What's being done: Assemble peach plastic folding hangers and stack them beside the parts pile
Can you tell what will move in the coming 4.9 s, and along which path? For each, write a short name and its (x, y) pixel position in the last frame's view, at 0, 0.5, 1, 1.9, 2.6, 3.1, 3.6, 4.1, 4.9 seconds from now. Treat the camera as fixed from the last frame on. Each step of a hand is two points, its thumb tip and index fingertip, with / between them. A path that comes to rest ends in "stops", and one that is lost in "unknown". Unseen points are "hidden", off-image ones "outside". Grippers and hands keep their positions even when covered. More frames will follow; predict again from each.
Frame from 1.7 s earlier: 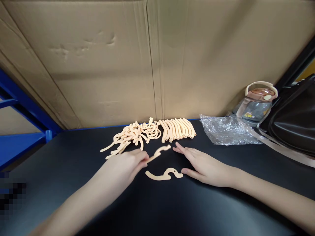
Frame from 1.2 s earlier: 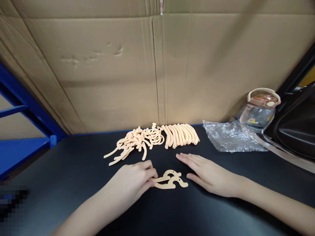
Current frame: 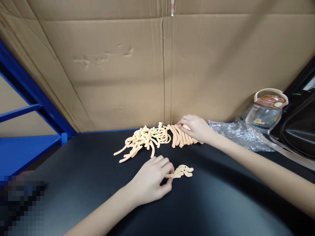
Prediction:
peach plastic hanger clip piece: (177, 175) (179, 176) (179, 175) (182, 189) stops
peach plastic hanger clip piece: (177, 170) (179, 171) (178, 170) (183, 183) stops
peach curved hanger arm: hidden hidden (198, 133) (200, 122) (182, 163) (180, 166) stops
peach curved hanger arm: hidden hidden (196, 132) (202, 121) (185, 158) (183, 161) (182, 163) (182, 163) (186, 163)
left hand: (169, 178)/(171, 179) (168, 178)/(172, 180) (171, 179)/(173, 180) (178, 195)/(178, 189) (170, 165)/(171, 157) (169, 168)/(173, 162) (169, 168)/(172, 161) (169, 167)/(172, 161) (159, 130)/(158, 130)
right hand: (179, 126)/(179, 127) (199, 146)/(199, 129) (200, 141)/(202, 140) (214, 130)/(211, 130) (196, 154)/(193, 153) (193, 169)/(190, 160) (192, 171)/(189, 160) (192, 170)/(188, 157) (195, 171)/(187, 156)

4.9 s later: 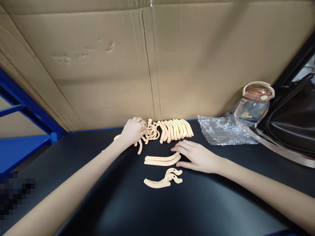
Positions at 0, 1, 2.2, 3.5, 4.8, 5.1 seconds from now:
peach curved hanger arm: (163, 163) (163, 163) (165, 167) (160, 168) (162, 168) (165, 171)
peach plastic hanger hook: hidden (159, 142) hidden (182, 141) (179, 149) (179, 150)
left hand: (146, 128)/(146, 128) (159, 145)/(156, 145) (161, 175)/(169, 167) (161, 172)/(159, 167) (161, 171)/(161, 175) (163, 174)/(166, 173)
right hand: (177, 166)/(171, 152) (177, 165)/(174, 156) (178, 160)/(174, 158) (181, 145)/(177, 140) (177, 161)/(171, 148) (177, 163)/(170, 151)

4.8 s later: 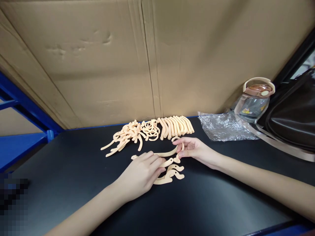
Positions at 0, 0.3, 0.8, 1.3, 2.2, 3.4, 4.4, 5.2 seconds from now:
peach plastic hanger clip piece: (166, 180) (166, 180) (162, 183) (153, 190) (150, 189) stops
peach plastic hanger clip piece: (167, 173) (167, 173) (155, 188) (165, 175) (159, 184) stops
peach curved hanger arm: (163, 165) (167, 167) (165, 159) (167, 165) (168, 168) (135, 163) (144, 180) (148, 183)
peach curved hanger arm: (161, 155) (161, 155) (161, 155) (161, 155) (161, 155) (179, 145) (176, 160) (175, 169)
peach plastic hanger hook: (181, 145) (181, 146) (179, 152) (181, 145) (179, 148) (145, 142) (160, 142) (168, 147)
left hand: (163, 167)/(163, 171) (165, 169)/(168, 169) (164, 163)/(165, 163) (169, 168)/(166, 172) (170, 170)/(168, 173) (149, 141)/(153, 142) (161, 156)/(168, 154) (166, 167)/(171, 171)
right hand: (179, 157)/(173, 144) (179, 158)/(172, 147) (176, 169)/(173, 162) (178, 155)/(176, 151) (175, 161)/(173, 155) (186, 144)/(188, 143) (173, 165)/(181, 167) (173, 175)/(174, 173)

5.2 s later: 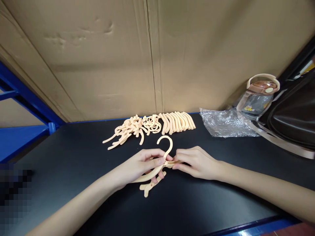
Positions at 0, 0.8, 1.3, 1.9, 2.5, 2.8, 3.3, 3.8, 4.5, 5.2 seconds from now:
peach plastic hanger clip piece: (159, 177) (159, 177) (159, 177) (159, 177) (159, 177) (159, 177) (159, 177) (159, 177) (159, 177) (160, 159)
peach curved hanger arm: (150, 175) (156, 167) (151, 173) (155, 167) (154, 169) (153, 169) (166, 170) (170, 152) (175, 157) (177, 156)
peach curved hanger arm: (176, 162) (174, 162) (175, 161) (175, 163) (175, 158) (180, 143) (168, 136) (170, 137) (169, 144) (169, 146)
peach plastic hanger hook: (169, 141) (172, 138) (169, 138) (173, 142) (164, 141) (158, 135) (164, 139) (169, 143) (173, 147) (174, 147)
left hand: (168, 160)/(172, 164) (169, 158)/(170, 159) (169, 157)/(171, 157) (171, 163)/(170, 167) (170, 161)/(172, 163) (168, 156)/(171, 157) (174, 166)/(176, 174) (159, 153)/(163, 151) (162, 156)/(161, 157) (154, 163)/(156, 168)
right hand: (174, 167)/(174, 166) (174, 166)/(174, 165) (174, 165)/(172, 163) (174, 166)/(174, 165) (174, 161)/(172, 161) (178, 146)/(180, 140) (174, 168)/(167, 154) (184, 143)/(177, 137) (185, 143)/(176, 141) (178, 162)/(177, 159)

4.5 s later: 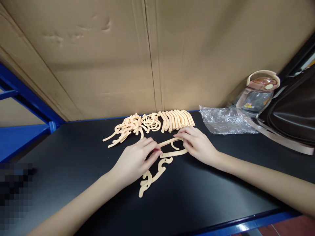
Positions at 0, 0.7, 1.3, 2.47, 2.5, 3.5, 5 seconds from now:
peach plastic hanger clip piece: (159, 172) (159, 156) (154, 150) (160, 156) (160, 156) hidden (170, 187)
peach curved hanger arm: (175, 153) (176, 153) (177, 153) (175, 155) (175, 155) (175, 156) (181, 181)
peach curved hanger arm: (168, 142) (168, 143) (169, 145) (168, 145) (168, 145) (168, 147) (175, 136)
left hand: (162, 153)/(160, 154) (153, 160)/(156, 165) (153, 147)/(151, 155) (165, 159)/(156, 164) (164, 160)/(156, 164) (160, 162)/(157, 165) (168, 169)/(177, 164)
right hand: (184, 140)/(175, 139) (178, 159)/(176, 156) (178, 158)/(177, 155) (178, 160)/(173, 157) (177, 161)/(173, 157) (178, 163)/(173, 158) (176, 146)/(170, 143)

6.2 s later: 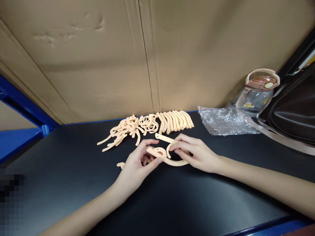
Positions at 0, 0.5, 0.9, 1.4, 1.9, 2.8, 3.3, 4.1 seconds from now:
peach plastic hanger clip piece: (122, 165) (122, 165) (122, 165) (122, 165) (122, 165) (113, 164) (108, 163) (159, 159)
peach plastic hanger clip piece: (158, 153) (161, 155) (152, 147) (154, 146) (164, 155) (174, 150) (173, 145) hidden
peach curved hanger arm: (166, 161) (163, 171) (152, 164) (149, 165) (152, 163) (166, 146) (166, 143) (161, 150)
peach curved hanger arm: (171, 140) (171, 152) (177, 154) (177, 181) (167, 194) (163, 171) (166, 169) (163, 176)
peach plastic hanger hook: (169, 149) (174, 157) (167, 150) (166, 154) (169, 168) (171, 157) (172, 154) (154, 165)
left hand: (162, 157)/(160, 145) (166, 160)/(166, 156) (158, 151)/(152, 149) (158, 149)/(155, 141) (161, 158)/(165, 147) (130, 153)/(137, 153) (129, 154)/(136, 155) (149, 143)/(145, 150)
right hand: (178, 152)/(170, 153) (175, 167)/(163, 150) (180, 151)/(174, 147) (180, 171)/(169, 171) (178, 205)/(169, 178) (176, 183)/(162, 177) (175, 192)/(163, 176) (178, 161)/(163, 153)

